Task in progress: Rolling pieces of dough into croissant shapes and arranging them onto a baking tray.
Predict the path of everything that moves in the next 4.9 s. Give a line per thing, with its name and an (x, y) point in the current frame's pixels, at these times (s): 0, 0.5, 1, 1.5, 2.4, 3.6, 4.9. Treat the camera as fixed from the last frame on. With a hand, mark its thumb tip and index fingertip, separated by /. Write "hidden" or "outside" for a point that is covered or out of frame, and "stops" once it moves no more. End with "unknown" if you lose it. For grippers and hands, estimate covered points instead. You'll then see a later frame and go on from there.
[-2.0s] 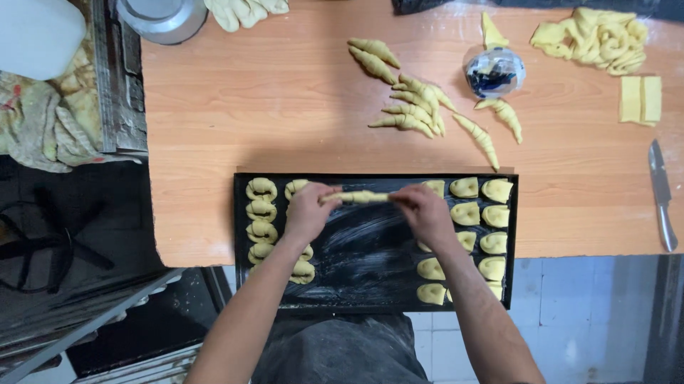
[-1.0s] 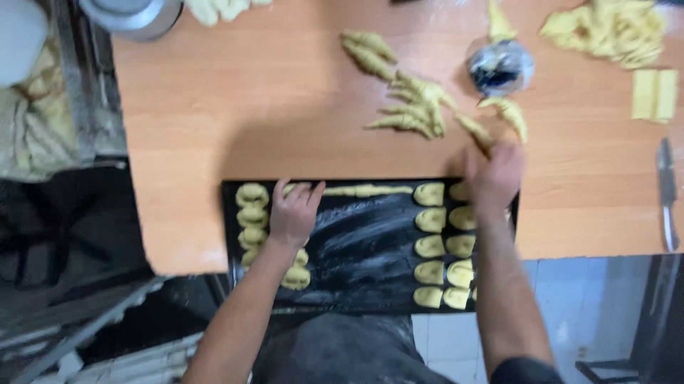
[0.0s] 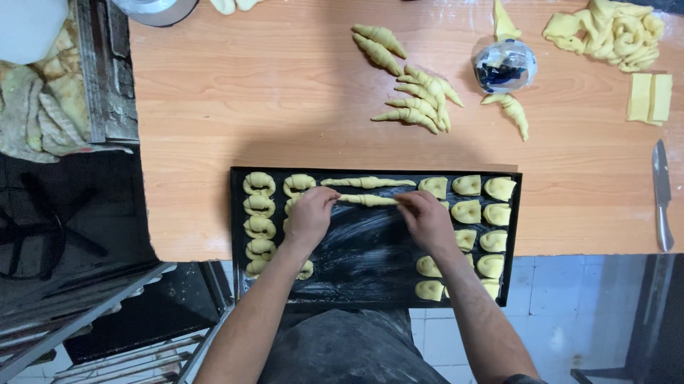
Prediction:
rolled dough croissant: (513, 110) (513, 110) (513, 110) (371, 243) (364, 216) stops
rolled dough croissant: (408, 116) (408, 116) (408, 116) (408, 116) (408, 116) (382, 145) (368, 235)
left hand: (335, 197)/(338, 196) (329, 203)/(331, 198) (317, 207)/(327, 193) (364, 255)/(354, 206) (324, 220)/(328, 211) (325, 227)/(321, 208) (326, 238)/(326, 234)
right hand: (399, 207)/(396, 198) (407, 203)/(406, 196) (498, 129)/(525, 108) (387, 248)/(384, 225) (406, 221)/(403, 211) (386, 155)/(395, 142) (410, 237)/(408, 233)

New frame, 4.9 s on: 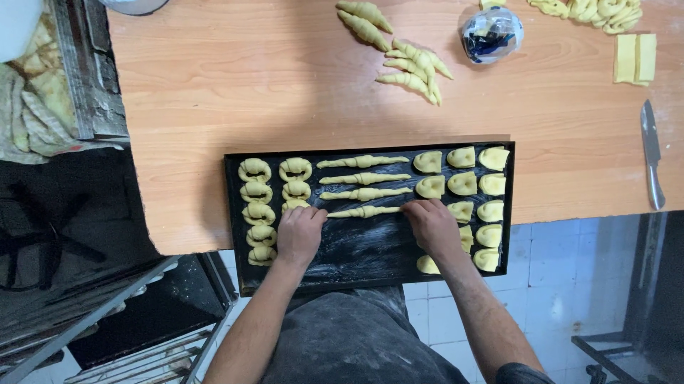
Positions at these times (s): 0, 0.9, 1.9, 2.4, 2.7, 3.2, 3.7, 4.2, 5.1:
rolled dough croissant: (407, 82) (407, 82) (359, 249) (359, 221) (358, 222) (360, 220) (360, 218) (369, 194) (369, 194)
rolled dough croissant: (364, 31) (364, 31) (364, 31) (364, 31) (364, 31) (364, 31) (364, 31) (364, 31) (274, 189)
left hand: (323, 218)/(323, 213) (322, 224)/(311, 201) (334, 257)/(339, 249) (316, 228)/(319, 223) (312, 227)/(315, 217) (318, 226)/(316, 221) (312, 228)/(316, 218) (317, 205)/(315, 199) (262, 251)/(232, 217)
right hand: (408, 212)/(406, 208) (429, 147)/(436, 142) (380, 262)/(376, 246) (393, 225)/(393, 218) (399, 224)/(396, 216) (402, 222)/(397, 219) (408, 223)/(400, 216) (405, 188)/(406, 177) (299, 171)/(296, 165)

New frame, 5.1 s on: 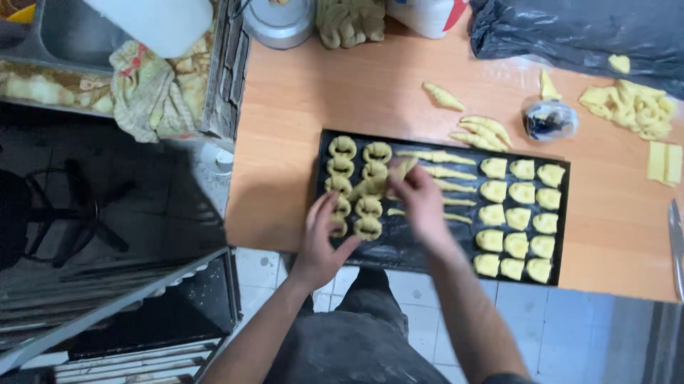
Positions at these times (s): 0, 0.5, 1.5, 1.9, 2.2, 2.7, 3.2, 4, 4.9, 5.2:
rolled dough croissant: (379, 181) (324, 282) (331, 231) (330, 231) (331, 234) (329, 237) (326, 237) stops
rolled dough croissant: (444, 97) (444, 97) (444, 97) (444, 97) (444, 97) (444, 97) (387, 172) (360, 327) (358, 247) (360, 255)
left hand: (354, 231)/(337, 196) (298, 292)/(305, 263) (318, 247)/(323, 238) (319, 246)/(321, 244) (319, 268)/(320, 248) (321, 241)/(323, 232) (362, 197)/(354, 174) (348, 326)/(353, 324) (350, 257)/(353, 253) (349, 271)/(354, 261)
right hand: (394, 175)/(390, 172) (361, 292)/(358, 266) (343, 254)/(334, 241) (329, 253)/(327, 244) (322, 265)/(325, 250) (439, 126)/(455, 111) (385, 172)/(389, 161) (383, 330)/(377, 327) (359, 264)/(358, 255) (359, 281)/(358, 266)

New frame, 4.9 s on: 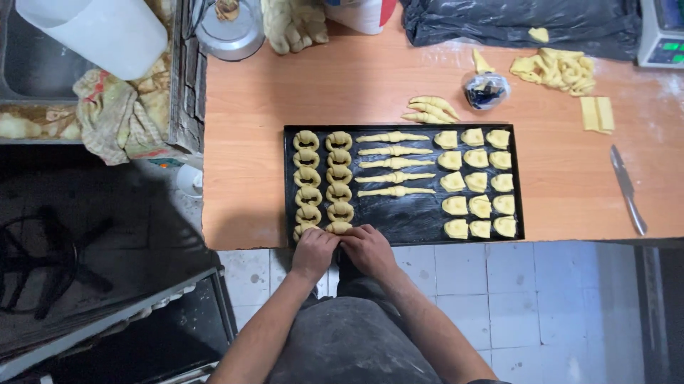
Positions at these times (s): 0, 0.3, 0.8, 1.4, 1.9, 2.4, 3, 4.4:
rolled dough croissant: (436, 103) (436, 103) (436, 103) (429, 89) (459, 49) (404, 155) (394, 191) (394, 194)
rolled dough croissant: (431, 111) (431, 111) (431, 111) (421, 103) (447, 63) (421, 80) stops
left hand: (334, 241)/(337, 237) (337, 255)/(340, 246) (380, 188)/(385, 179) (410, 120)/(409, 111) (373, 188)/(375, 179) (388, 186)/(376, 158) (376, 191)/(372, 185) (390, 195)/(390, 190)
right hand: (345, 247)/(342, 239) (348, 263)/(345, 249) (452, 122)/(457, 113) (426, 104)/(438, 91) (443, 73)/(456, 63) (400, 162)/(401, 154) (427, 189)/(424, 184) (412, 195)/(409, 186)

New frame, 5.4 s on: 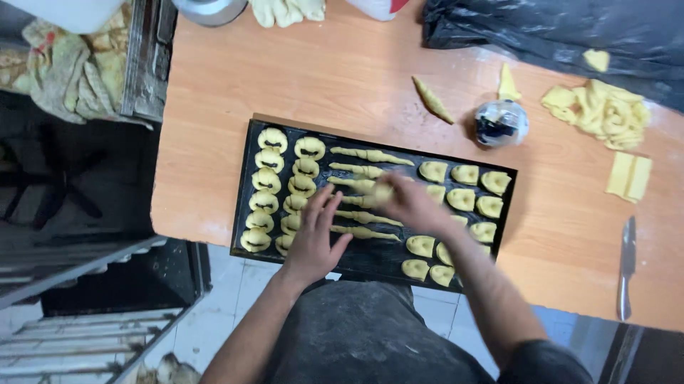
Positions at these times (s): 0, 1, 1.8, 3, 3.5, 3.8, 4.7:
rolled dough croissant: (383, 193) (359, 271) (360, 257) stops
rolled dough croissant: (432, 100) (432, 100) (432, 100) (361, 284) (362, 263) (361, 256) (359, 267)
left hand: (349, 232)/(338, 196) (327, 254)/(326, 249) (318, 250)/(321, 244) (347, 306)/(353, 287) (328, 274)/(332, 263) (323, 259)/(322, 255) (316, 264)/(319, 262)
right hand: (377, 206)/(379, 183) (396, 273)/(398, 267) (402, 263)/(405, 250) (378, 313)/(376, 295) (397, 292)/(400, 278) (398, 278)/(400, 273) (402, 277)/(403, 279)

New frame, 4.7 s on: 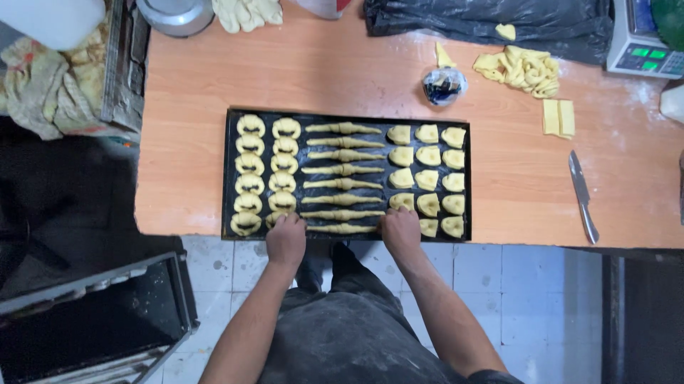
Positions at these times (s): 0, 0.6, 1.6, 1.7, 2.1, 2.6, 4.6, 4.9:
black baking tray: (347, 177) (347, 177) (376, 227) (377, 225) (266, 286) (134, 328) hidden hidden
rolled dough croissant: (344, 128) (344, 128) (349, 175) (347, 176) (239, 226) (59, 250) hidden hidden
rolled dough croissant: (344, 142) (344, 142) (351, 188) (349, 191) (242, 244) (76, 273) hidden hidden
rolled dough croissant: (344, 156) (344, 156) (351, 201) (349, 204) (254, 253) (92, 285) hidden hidden
rolled dough croissant: (344, 170) (344, 170) (351, 215) (350, 218) (259, 275) (93, 316) hidden hidden
rolled dough croissant: (344, 183) (344, 183) (349, 229) (349, 233) (266, 296) (103, 343) hidden hidden
rolled dough croissant: (246, 223) (246, 223) (255, 274) (253, 277) (126, 378) outside hidden hidden
rolled dough croissant: (276, 220) (276, 220) (289, 272) (287, 275) (187, 367) outside hidden hidden
rolled dough croissant: (343, 199) (343, 199) (350, 247) (351, 250) (277, 313) (122, 362) hidden hidden
rolled dough croissant: (342, 214) (342, 214) (351, 261) (352, 265) (281, 334) outside hidden hidden
rolled dough croissant: (342, 228) (347, 220) (355, 277) (356, 280) (286, 355) outside hidden hidden
clump of pale dough scraps: (247, 13) (247, 13) (247, 13) (247, 13) (247, 13) (247, 13) (248, 104) (301, 146)
left hand: (300, 227)/(303, 226) (310, 241)/(305, 238) (324, 292)/(325, 293) (324, 294)/(325, 296) outside/(243, 365) outside unknown
right hand: (382, 226)/(383, 229) (412, 220)/(418, 209) (466, 202)/(466, 212) (463, 203)/(463, 212) unknown

